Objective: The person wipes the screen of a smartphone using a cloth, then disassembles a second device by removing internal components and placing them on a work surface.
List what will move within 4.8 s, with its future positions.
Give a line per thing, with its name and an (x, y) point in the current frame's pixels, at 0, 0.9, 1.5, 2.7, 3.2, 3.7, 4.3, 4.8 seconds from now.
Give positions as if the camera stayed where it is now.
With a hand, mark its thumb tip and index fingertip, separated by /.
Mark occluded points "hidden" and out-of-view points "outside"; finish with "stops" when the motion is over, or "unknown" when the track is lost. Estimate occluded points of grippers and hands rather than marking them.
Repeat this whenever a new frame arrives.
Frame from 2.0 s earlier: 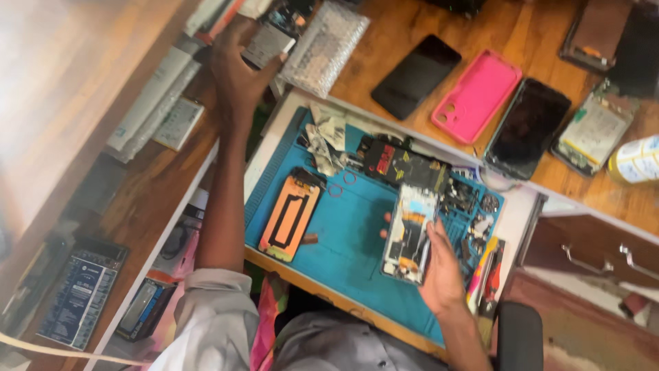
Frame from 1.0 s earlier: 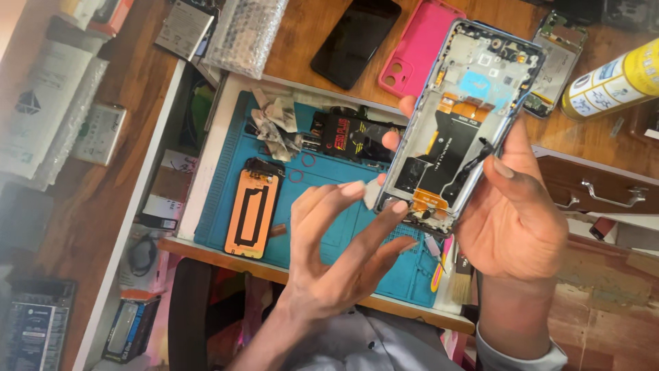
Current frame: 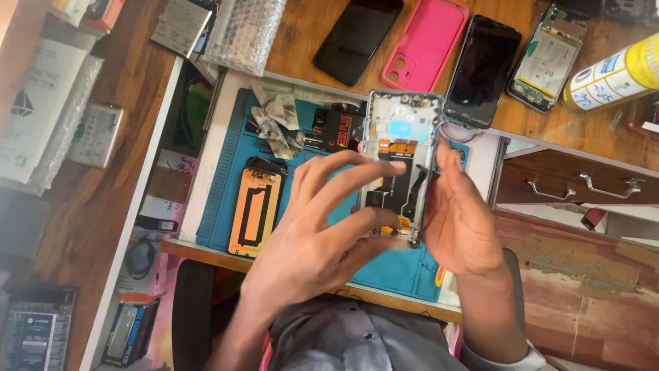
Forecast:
phone frame with blue sticker and orange flex cables: (399, 167) (403, 164) (403, 173) (406, 205) (401, 204) (426, 187) (402, 197) (407, 197)
bubble wrap sleeve: (244, 31) (244, 31) (244, 31) (244, 31) (244, 31) (244, 31) (242, 20) (264, 63)
left hand: (397, 254)/(389, 226) (376, 237)/(368, 211) (368, 240)/(371, 217) (404, 222)/(412, 187) (402, 226)/(409, 188) (377, 224)/(379, 191) (245, 52)/(242, 66) (261, 123)/(241, 97)
right hand: (462, 154)/(417, 124) (467, 155)/(411, 125) (476, 164)/(411, 131) (493, 206)/(423, 156) (487, 208)/(420, 162) (478, 177)/(431, 143) (459, 180)/(397, 156) (465, 176)/(405, 154)

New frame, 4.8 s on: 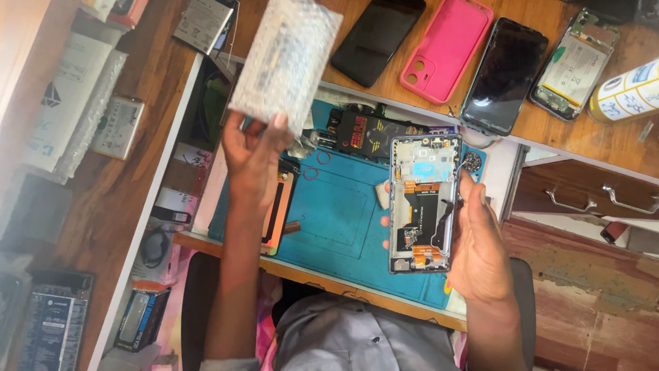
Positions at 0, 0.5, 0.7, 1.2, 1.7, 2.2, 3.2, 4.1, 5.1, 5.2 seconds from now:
phone frame with blue sticker and orange flex cables: (424, 204) (430, 185) (435, 182) (437, 180) (485, 167) (516, 166) (433, 177) (340, 168) (297, 19) outside
bubble wrap sleeve: (285, 64) (331, 197) (330, 198) (332, 202) (299, 201) (285, 182) (324, 158) (326, 117) (254, 37) (259, 20)
silver phone frame with green sticker: hidden (334, 196) (333, 196) (345, 200) (402, 178) (437, 165) (369, 214) (292, 174) (244, 184) (250, 187)
left hand: (279, 123)/(260, 96) (275, 247)/(276, 198) (277, 248)/(280, 204) (273, 237)/(276, 196) (245, 225)/(213, 173) (250, 210)/(228, 167) (317, 194)/(362, 191) (271, 168)/(288, 156) (218, 208)/(235, 161) (221, 210)/(240, 161)
right hand: (486, 187)/(423, 160) (437, 188)/(422, 185) (421, 200)/(424, 187) (431, 199)/(423, 193) (482, 174)/(472, 174) (518, 169)/(503, 166) (438, 185)/(427, 184) (349, 162)/(354, 150) (316, 3)/outside outside

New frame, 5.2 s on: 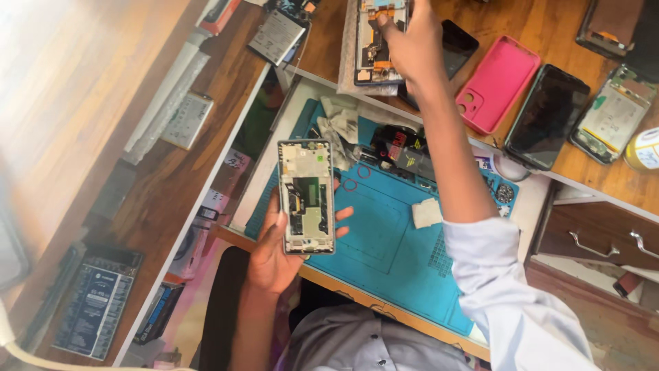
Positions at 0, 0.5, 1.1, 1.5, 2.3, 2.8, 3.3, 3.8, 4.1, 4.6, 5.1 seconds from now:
phone frame with blue sticker and orange flex cables: (379, 35) (360, 27) (371, 44) stops
bubble wrap sleeve: (351, 52) (343, 45) (367, 88) stops
silver phone frame with green sticker: (307, 197) (310, 199) (289, 198) (299, 198) (286, 192) (272, 144) (286, 105) (286, 109) (291, 117) (278, 135) (262, 139)
white-labelled phone battery: (276, 37) (276, 37) (276, 37) (276, 37) (300, 68) (303, 69) (319, 72) (321, 76) (325, 81) (320, 95) (329, 135)
phone motherboard with cameras: (299, 8) (299, 8) (299, 8) (299, 8) (305, 34) (307, 30) (315, 37) (313, 38) (312, 44) (311, 58) (314, 90)
phone back cover with small parts: hidden hidden hidden hidden (311, 9) (313, 6) (313, 16) (308, 19) (305, 24) (300, 40) (303, 68)
left hand: (282, 215)/(298, 172) (291, 214)/(301, 177) (272, 219)/(279, 174) (283, 216)/(287, 171) (273, 208)/(275, 168) (273, 158)/(262, 129) (269, 110)/(295, 100) (268, 113)/(292, 99) (276, 120)/(289, 97) (267, 141)/(278, 120) (240, 145)/(273, 128)
right hand: (378, 17)/outside (362, 14)/outside (275, 90)/(248, 29) (278, 62)/(259, 30) (302, 88)/(269, 54) (326, 92)/(322, 50) (328, 102)/(333, 86) (323, 106)/(315, 100) (326, 97)/(321, 95) (328, 111)/(323, 99) (342, 150)/(332, 131)

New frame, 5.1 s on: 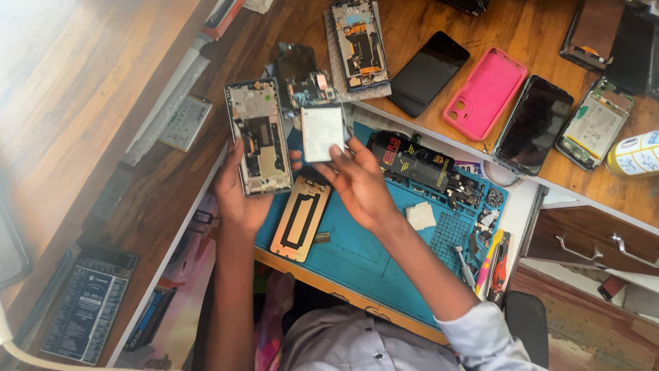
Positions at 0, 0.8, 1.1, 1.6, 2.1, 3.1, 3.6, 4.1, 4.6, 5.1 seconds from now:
silver phone frame with green sticker: (258, 137) (346, 238) (345, 234) (347, 236) (350, 236) (362, 239) (366, 236) (380, 218) (380, 220) (378, 223)
white-labelled phone battery: (323, 134) (401, 255) (393, 253) (402, 257) (405, 254) (434, 255) (444, 261) (413, 268) stops
phone motherboard with cameras: (310, 90) (390, 220) (388, 219) (395, 223) stops
phone back cover with small parts: (299, 70) (388, 206) (387, 205) (406, 240) stops
left hand: (237, 142)/(269, 127) (341, 236)/(349, 218) (339, 232)/(348, 219) (341, 232)/(350, 219) (347, 234)/(353, 218) (359, 236)/(365, 220) (376, 245)/(364, 206) (395, 239)/(399, 233) (402, 255)/(398, 236) (401, 257)/(398, 237)
right hand: (336, 149)/(326, 131) (411, 267)/(402, 248) (400, 265)/(390, 254) (384, 269)/(429, 230) (390, 267)/(419, 237) (450, 256)/(419, 250) (466, 268)/(428, 244) (404, 296)/(429, 242) (415, 269)/(419, 245) (435, 247)/(433, 239)

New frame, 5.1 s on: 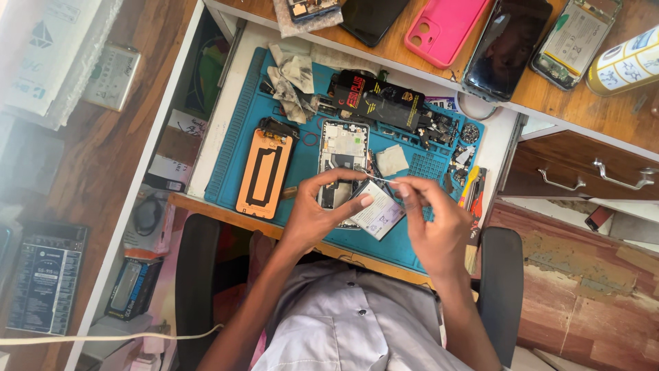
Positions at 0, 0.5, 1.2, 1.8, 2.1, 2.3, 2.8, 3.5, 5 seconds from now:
silver phone frame with green sticker: (343, 167) (304, 174) (336, 178) (343, 172) (345, 174) (338, 177) (288, 187) (300, 190) (333, 180)
white-labelled phone battery: (377, 210) (337, 206) (356, 222) (413, 193) (406, 200) (403, 199) (376, 196) stops
phone motherboard with cameras: (361, 166) (361, 166) (361, 166) (361, 166) (361, 166) (361, 166) (361, 166) (351, 168) (384, 153)
left hand: (368, 201)/(366, 181) (330, 203)/(327, 183) (355, 208)/(358, 185) (340, 175)/(314, 129) (344, 177)/(344, 151) (338, 178)/(333, 150) (292, 177)/(282, 152) (305, 180)/(298, 155) (364, 192)/(331, 142)
right hand: (403, 187)/(402, 179) (384, 157)/(382, 150) (372, 226)/(367, 213) (420, 199)/(424, 185) (418, 204)/(427, 194) (411, 207)/(428, 209) (361, 151)/(362, 127) (372, 161)/(368, 149) (405, 169)/(403, 157)

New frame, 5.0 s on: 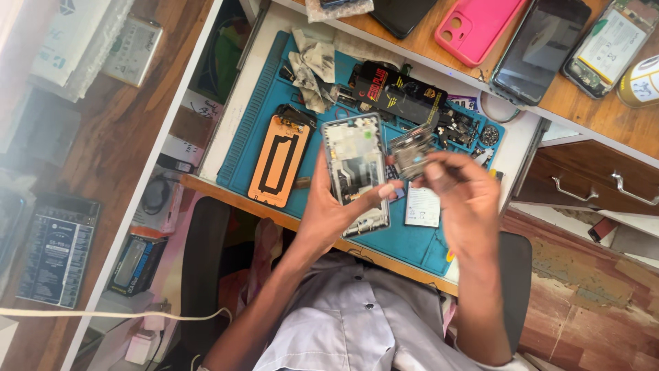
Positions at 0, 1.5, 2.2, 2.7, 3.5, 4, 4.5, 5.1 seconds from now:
silver phone frame with green sticker: (356, 175) (372, 192) stops
phone motherboard with cameras: (413, 153) (381, 159) (378, 154) stops
left hand: (388, 190)/(356, 136) (357, 161)/(377, 135) (341, 154)/(372, 132) (343, 152)/(367, 124) (349, 154)/(370, 127) (349, 155)/(371, 128) (348, 153)/(369, 130) (353, 160)/(368, 138)
right hand: (431, 171)/(428, 157) (404, 151)/(412, 144) (389, 182)/(381, 160) (388, 178)/(379, 160) (396, 181)/(380, 161) (387, 182)/(379, 161) stops

